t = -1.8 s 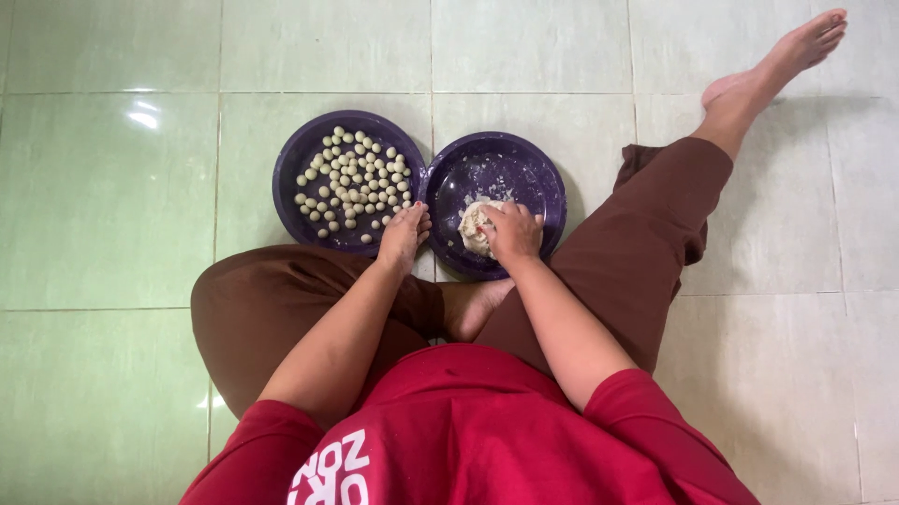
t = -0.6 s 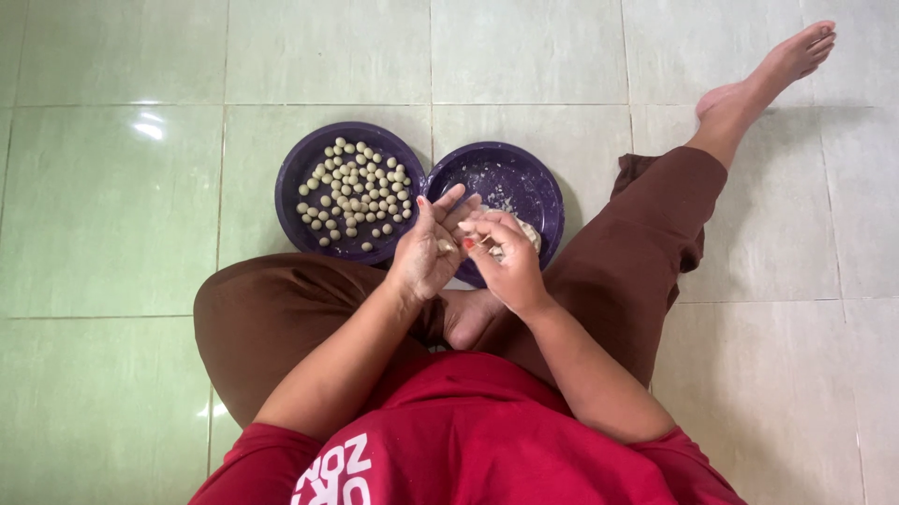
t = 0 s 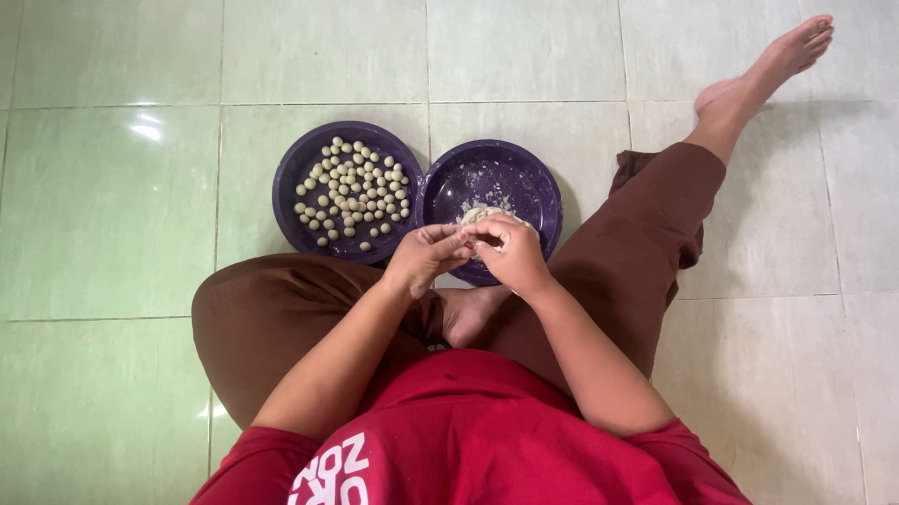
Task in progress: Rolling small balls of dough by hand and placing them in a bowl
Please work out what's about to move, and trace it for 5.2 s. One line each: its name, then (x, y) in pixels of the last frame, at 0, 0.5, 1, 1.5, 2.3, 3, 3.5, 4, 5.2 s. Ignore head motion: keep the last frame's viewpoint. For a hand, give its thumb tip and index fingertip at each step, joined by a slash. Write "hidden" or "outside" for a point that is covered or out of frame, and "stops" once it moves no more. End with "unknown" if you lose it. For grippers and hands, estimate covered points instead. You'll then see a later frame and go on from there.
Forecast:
small dough ball: (465, 236) (462, 242) (447, 234) (452, 239) hidden hidden hidden hidden hidden
left hand: (466, 232)/(467, 228) (466, 246)/(463, 238) (448, 232)/(451, 229) (456, 238)/(450, 224) (413, 203)/(452, 200) (436, 241)/(432, 191) (414, 213)/(426, 181) unknown
right hand: (474, 245)/(467, 230) (470, 249)/(466, 242) (494, 231)/(495, 224) (469, 244)/(467, 220) (445, 251)/(435, 226) (489, 259)/(462, 207) (479, 266)/(452, 208) (501, 230)/(473, 177) (508, 234)/(484, 185)

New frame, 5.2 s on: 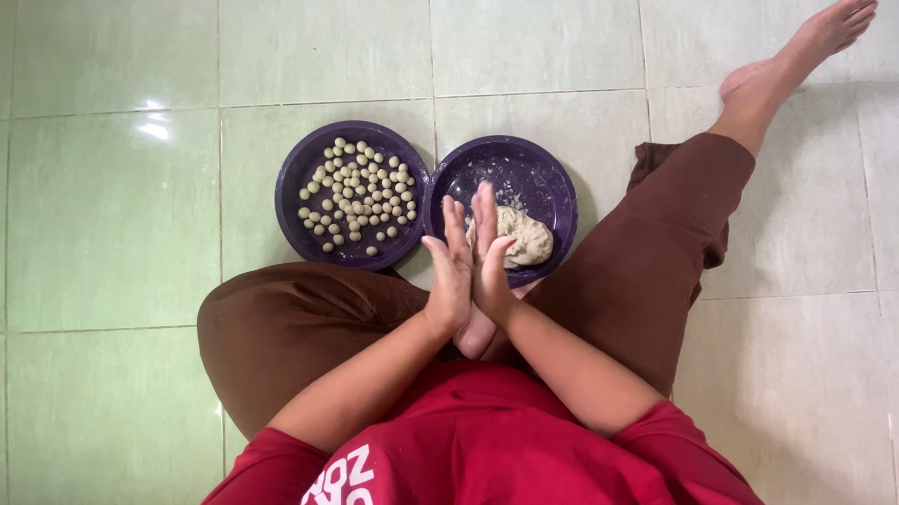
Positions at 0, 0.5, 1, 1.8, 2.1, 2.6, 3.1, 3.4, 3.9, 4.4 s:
small dough ball: hidden hidden hidden hidden hidden hidden (456, 256) (372, 191) hidden hidden
right hand: (515, 243)/(489, 190) (517, 251)/(488, 191) (496, 238)/(474, 204) (503, 249)/(479, 197) (504, 258)/(478, 197) (511, 237)/(486, 190) (462, 227)/(461, 193) (479, 219)/(476, 196) (506, 221)/(504, 198) (478, 254)/(472, 233)

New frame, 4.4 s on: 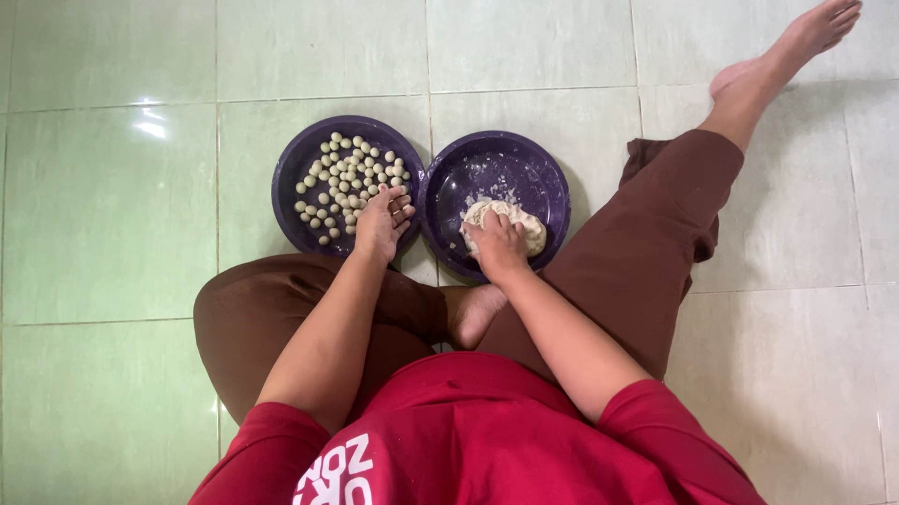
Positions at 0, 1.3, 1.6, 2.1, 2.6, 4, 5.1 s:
left hand: (386, 185)/(401, 188) (401, 193)/(457, 193) (417, 191)/(458, 181) (453, 215)/(462, 205) (422, 200)/(443, 199) (422, 218)/(441, 197) (423, 216)/(441, 182)
right hand: (475, 251)/(468, 230) (460, 272)/(439, 259) (455, 250)/(456, 225) (471, 259)/(468, 265) (498, 253)/(499, 250) (507, 221)/(472, 172) (499, 244)/(465, 192)

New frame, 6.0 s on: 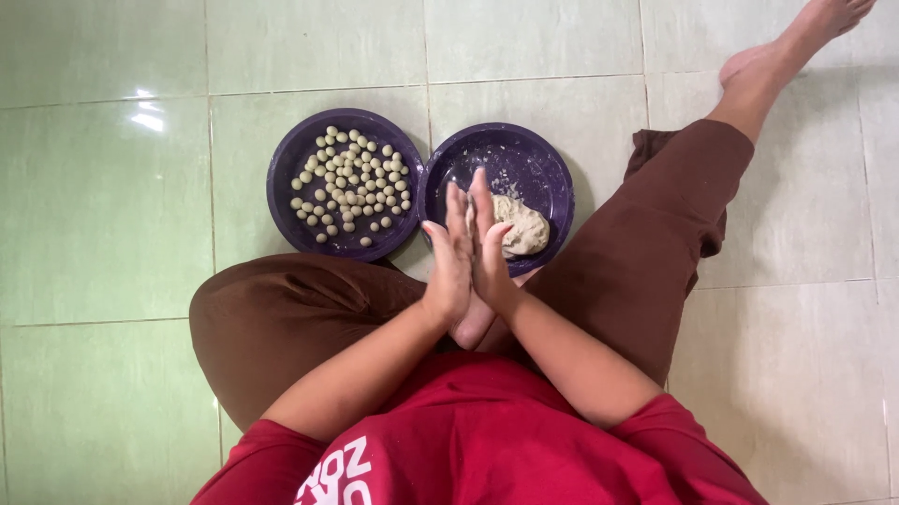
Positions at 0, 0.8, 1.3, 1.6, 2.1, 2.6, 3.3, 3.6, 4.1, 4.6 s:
left hand: (423, 220)/(446, 195) (430, 226)/(461, 212) (430, 223)/(467, 216) (434, 229)/(473, 224) (429, 224)/(471, 222) (427, 220)/(471, 222) (349, 181)/(367, 175) (291, 164)/(317, 157) (375, 173)/(383, 179) (454, 245)/(437, 211)
right hand: (514, 230)/(481, 174) (520, 228)/(483, 172) (514, 245)/(474, 177) (518, 230)/(482, 171) (502, 246)/(466, 178) (488, 257)/(451, 196) (475, 210)/(476, 183) (489, 208)/(492, 181) (511, 243)/(522, 211) (503, 262)/(525, 208)

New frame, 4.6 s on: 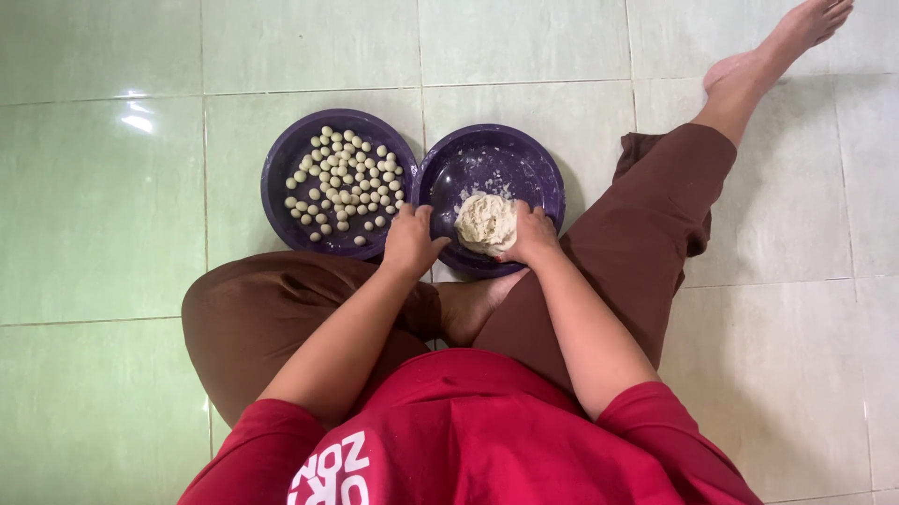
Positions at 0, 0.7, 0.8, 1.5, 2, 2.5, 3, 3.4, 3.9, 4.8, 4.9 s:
left hand: (449, 243)/(432, 209) (442, 241)/(408, 200) (444, 243)/(412, 201) (448, 252)/(407, 207) (454, 254)/(409, 211) (457, 260)/(411, 216) (458, 257)/(412, 211) (459, 254)/(414, 211) (449, 213)/(449, 199) (438, 212)/(460, 194) (441, 221)/(461, 202)
right hand: (497, 260)/(519, 207) (514, 247)/(524, 205) (509, 241)/(524, 203) (462, 225)/(474, 213) (461, 190)/(468, 187) (453, 196)/(461, 195) (498, 230)/(499, 212) (501, 233)/(502, 225) (502, 233)/(498, 231) (460, 256)/(438, 200) (474, 224)/(463, 185)

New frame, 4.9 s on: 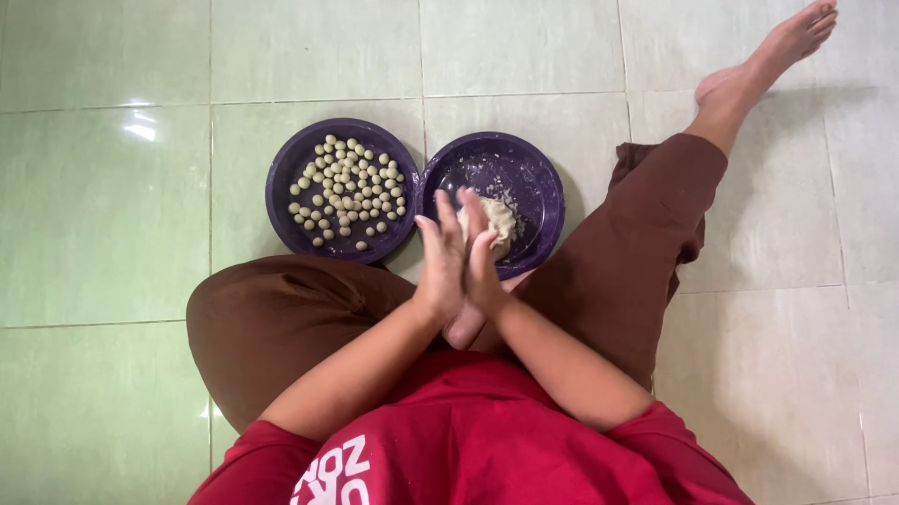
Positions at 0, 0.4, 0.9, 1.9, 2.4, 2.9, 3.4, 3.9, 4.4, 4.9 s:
left hand: (443, 226)/(462, 208) (441, 218)/(455, 195) (434, 211)/(451, 184) (429, 204)/(441, 177) (420, 204)/(432, 176) (410, 198)/(441, 184) (433, 199)/(477, 202) (352, 176)/(367, 178) (362, 182)/(370, 185) (413, 201)/(422, 205)
right hand: (474, 229)/(464, 192) (504, 253)/(476, 196) (511, 245)/(481, 180) (505, 224)/(472, 167) (478, 255)/(452, 198) (470, 252)/(441, 198) (453, 230)/(453, 183) (480, 209)/(491, 184) (487, 230)/(487, 211) (470, 238)/(472, 211)

